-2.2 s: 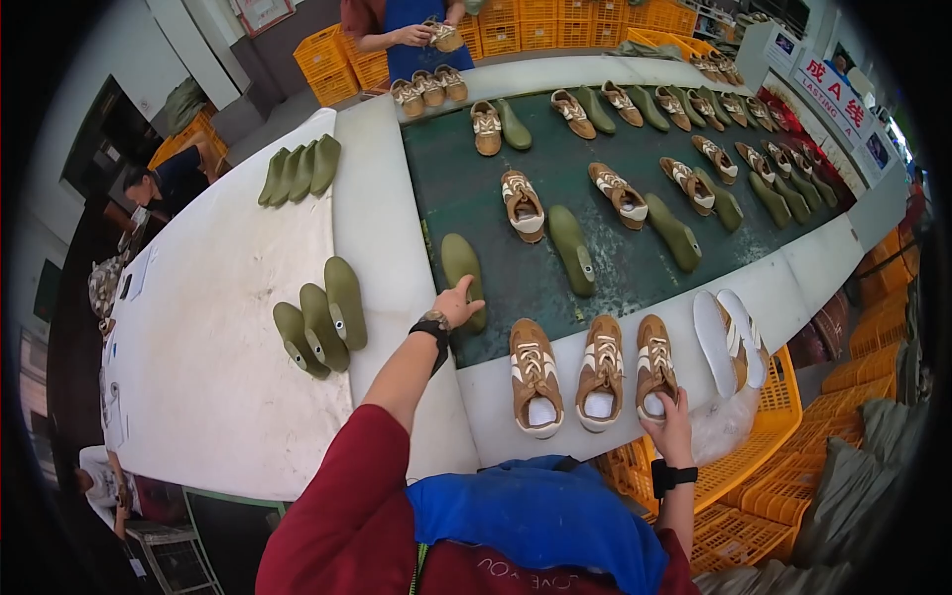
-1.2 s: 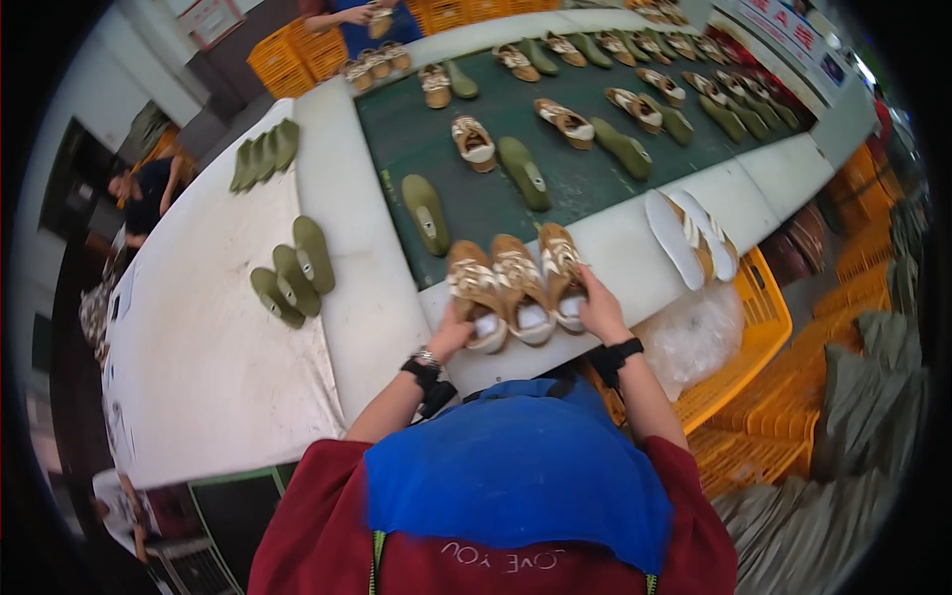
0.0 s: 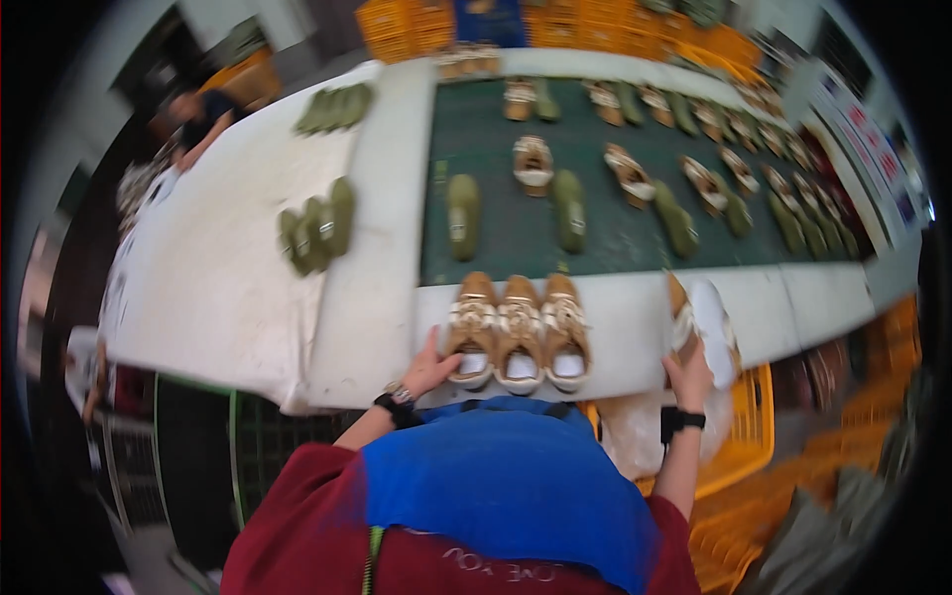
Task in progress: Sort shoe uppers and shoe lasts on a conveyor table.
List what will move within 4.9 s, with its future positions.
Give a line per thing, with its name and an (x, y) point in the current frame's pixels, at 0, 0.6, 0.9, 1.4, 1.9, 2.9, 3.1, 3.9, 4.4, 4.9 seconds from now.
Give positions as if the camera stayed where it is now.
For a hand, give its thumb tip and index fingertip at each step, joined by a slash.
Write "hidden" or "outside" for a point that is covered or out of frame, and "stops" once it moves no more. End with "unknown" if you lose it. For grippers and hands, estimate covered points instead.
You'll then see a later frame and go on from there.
brown sneaker upper with white stripes: (564, 332) (564, 332) (564, 332) (564, 332) (564, 332) (564, 332) (564, 332) (554, 299) (487, 284) (473, 292)
brown sneaker upper with white stripes: (681, 317) (655, 315) (639, 308) stops
green plastic shoe last: (339, 216) (339, 216) (339, 216) (339, 216) (346, 217) (381, 292) stops
green plastic shoe last: (314, 232) (314, 232) (314, 232) (315, 231) (320, 233) (345, 297) stops
green plastic shoe last: (292, 241) (292, 241) (292, 241) (288, 235) (290, 235) (317, 299) stops
left hand: (460, 359)/(431, 328) (421, 338)/(396, 306) (315, 267)/(290, 241) (319, 239)/(306, 239) (321, 244)/(315, 252) (379, 329)/(373, 290) (440, 356)/(452, 316) (467, 344)/(474, 303) (449, 296)/(457, 269) (455, 310)/(466, 264)
right hand: (666, 360)/(699, 335) (654, 342)/(668, 308) (577, 338)/(582, 315) (350, 225)/(355, 219) (342, 251)/(343, 227) (341, 339)/(324, 273) (775, 347)/(761, 269) (579, 323)/(587, 322) (492, 313)/(505, 316) (477, 310)/(489, 313)

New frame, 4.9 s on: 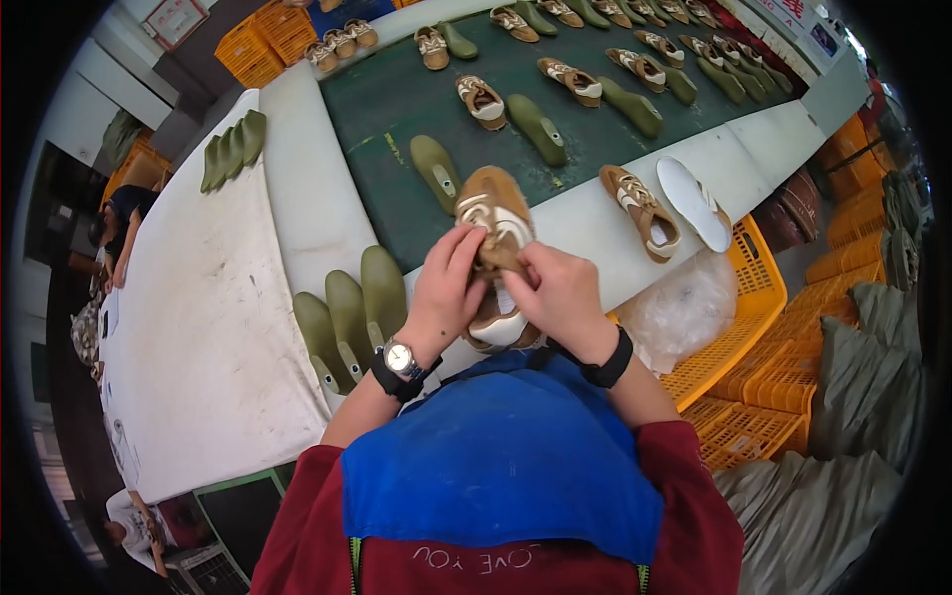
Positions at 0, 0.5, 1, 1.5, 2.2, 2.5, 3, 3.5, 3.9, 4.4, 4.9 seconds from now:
brown sneaker upper with white stripes: (536, 283) (536, 283) (536, 283) (536, 283) (536, 283) (536, 283) (536, 283) (536, 283) (526, 282) (521, 264) (479, 282)
brown sneaker upper with white stripes: (497, 253) (498, 257) (482, 249) (531, 209) (596, 225) (597, 222) (404, 146) (422, 142) stops
green plastic shoe last: (384, 295) (384, 295) (384, 295) (384, 295) (388, 238) (378, 210) (376, 307) (385, 319) (383, 305) stops
green plastic shoe last: (437, 171) (437, 171) (437, 171) (437, 171) (437, 171) (437, 171) (437, 171) (459, 169) (471, 158) stops
left hand: (482, 280)/(480, 226) (464, 264)/(464, 232) (469, 283)/(450, 229) (436, 306)/(405, 269) (380, 243)/(365, 230) (367, 213)/(355, 206) (399, 353)/(376, 327) (422, 374)/(393, 340) (426, 357)/(392, 323) (435, 318)/(414, 281) (479, 296)/(470, 258)
right hand: (513, 269)/(527, 267) (520, 276)/(535, 274) (513, 287)/(524, 256) (559, 262)/(566, 243) (605, 280)/(615, 267) (598, 275)/(609, 262) (413, 164)/(411, 154) (452, 160)/(435, 148) (576, 308)/(542, 273) (552, 276)/(548, 253) (519, 288)/(522, 251)

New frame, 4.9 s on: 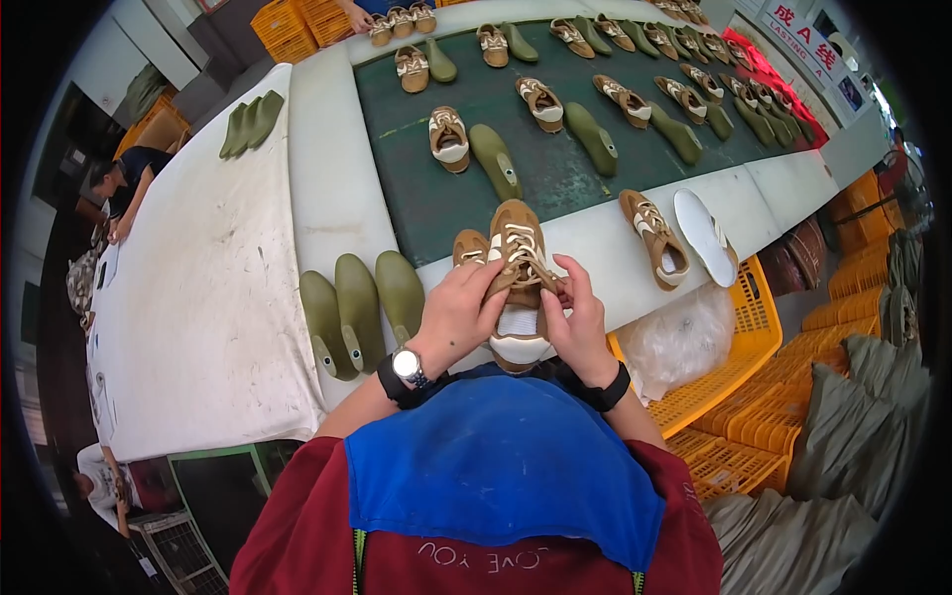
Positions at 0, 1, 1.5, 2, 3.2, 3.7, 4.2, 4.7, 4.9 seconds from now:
brown sneaker upper with white stripes: (518, 283) (567, 283) stops
brown sneaker upper with white stripes: (653, 238) (638, 234) (500, 273) (501, 277) (544, 240) (609, 269) stops
brown sneaker upper with white bottom: (705, 237) (705, 237) (705, 237) (705, 237) (705, 237) (694, 228) (628, 201) (525, 273) (479, 348)
left hand: (502, 298)/(500, 259) (488, 320)/(487, 287) (479, 279)/(475, 256) (481, 283)/(479, 259) (472, 315)/(477, 273) (424, 334)/(428, 305) (467, 315)/(470, 286) (472, 351)/(459, 296) (455, 330)/(465, 309)
right hand: (544, 296)/(553, 259) (628, 273)/(633, 268) (507, 301)/(514, 272) (515, 286)/(508, 264) (577, 252)/(575, 236) (712, 255)/(721, 238) (644, 229)/(660, 220) (603, 270)/(596, 252) (568, 364)/(558, 329)

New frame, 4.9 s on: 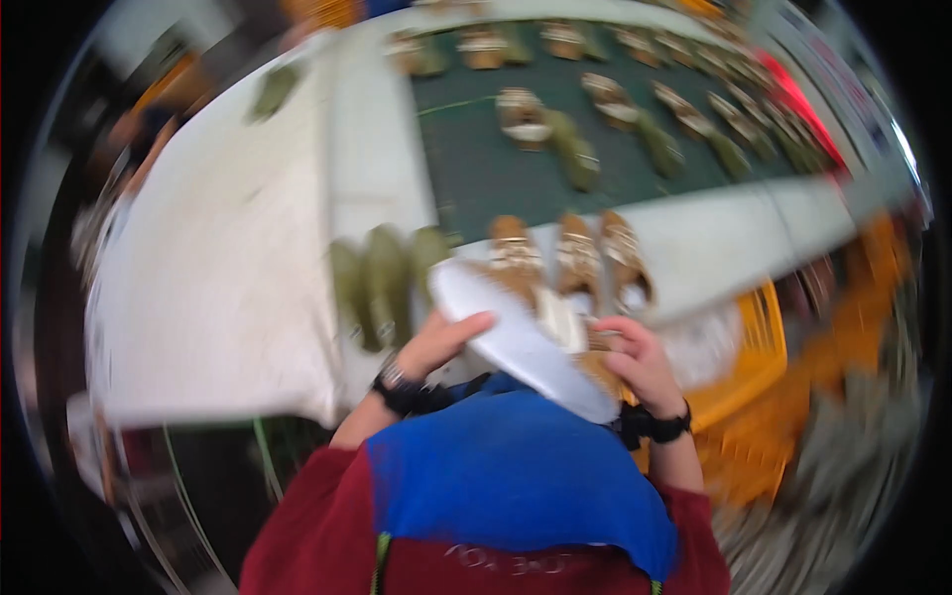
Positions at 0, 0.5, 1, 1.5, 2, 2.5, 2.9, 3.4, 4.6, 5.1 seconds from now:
brown sneaker upper with white stripes: (513, 256) (513, 256) (513, 256) (513, 256) (513, 256) (513, 256) (513, 256) (513, 256) (426, 291) (410, 285)
brown sneaker upper with white bottom: (524, 339) (781, 408) (781, 483) (769, 393) hidden hidden hidden hidden hidden hidden
green plastic shoe last: (428, 260) (428, 260) (428, 260) (428, 260) (428, 260) (450, 288) (470, 172) (484, 168) (504, 157) (504, 157)
green plastic shoe last: (387, 283) (387, 283) (387, 283) (387, 283) (387, 283) (398, 298) (379, 295) (364, 285) stops
left hand: (488, 320)/(494, 298) (613, 372)/(625, 341) (666, 381)/(673, 363) (672, 375)/(680, 355) (467, 357)/(452, 332) (413, 341)/(382, 311) (415, 351)/(384, 319) (410, 353)/(381, 321) (434, 328)/(396, 283) (395, 295)/(383, 275)
right hand: (602, 358)/(592, 324) (743, 442)/(738, 432) (778, 479)/(772, 489) (773, 379)/(774, 373) (646, 354)/(633, 336) (448, 339)/(446, 320) (476, 176)/(472, 170) (500, 190)/(488, 185) (463, 317)/(454, 288) (427, 355)/(427, 330)

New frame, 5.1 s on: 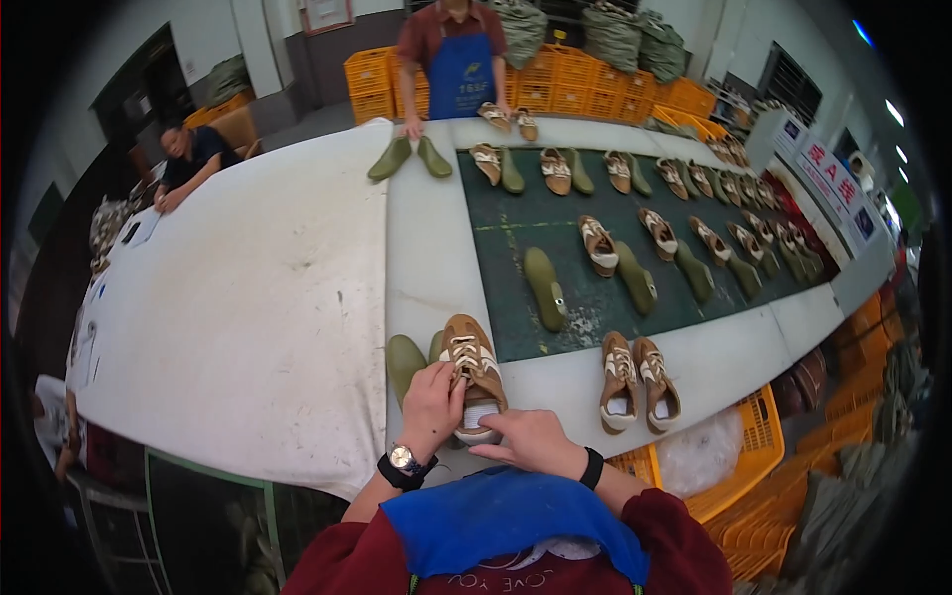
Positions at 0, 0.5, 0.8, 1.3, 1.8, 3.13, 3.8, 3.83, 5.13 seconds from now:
brown sneaker upper with white stripes: (473, 378) (520, 289) (511, 231) stops
green plastic shoe last: (437, 350) (437, 350) (437, 350) (448, 374) (486, 377) (476, 374) (484, 372) stops
green plastic shoe last: (405, 369) (405, 369) (405, 369) (407, 380) (449, 379) stops
left hand: (461, 384)/(454, 365) (435, 412)/(420, 384) (433, 427)/(419, 396) (425, 420)/(416, 391) (475, 434)/(465, 392) (477, 434)/(468, 397) (461, 434)/(457, 398) stops
right hand: (484, 436)/(487, 416) (526, 305)/(531, 296) (513, 278)/(517, 263) (434, 421)/(430, 394) (480, 414)/(477, 392) (480, 413)/(475, 392) (469, 412)/(472, 386) (469, 413)/(471, 387) (482, 425)/(484, 384)

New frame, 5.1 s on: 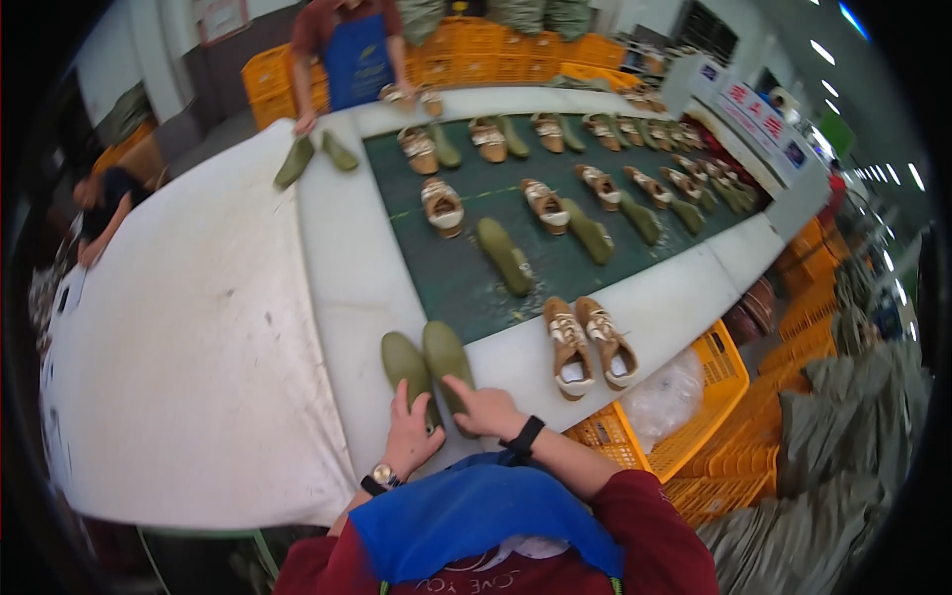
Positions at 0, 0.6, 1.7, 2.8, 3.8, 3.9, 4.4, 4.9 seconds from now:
brown sneaker upper with white stripes: (567, 348) (567, 348) (556, 344) (544, 350) (534, 355) (534, 355) (514, 351) (505, 354)
brown sneaker upper with white stripes: (605, 342) (605, 342) (605, 342) (605, 342) (580, 343) (580, 343) (557, 353) (551, 354)
green plastic shoe last: (449, 370) (451, 306) (425, 294) stops
right hand: (456, 419)/(447, 377) (458, 312)/(461, 286) (555, 394)/(559, 382) (547, 400)/(546, 387) (572, 393)/(570, 383) (571, 393)/(568, 384) (555, 407)/(548, 401) (552, 411)/(544, 407)

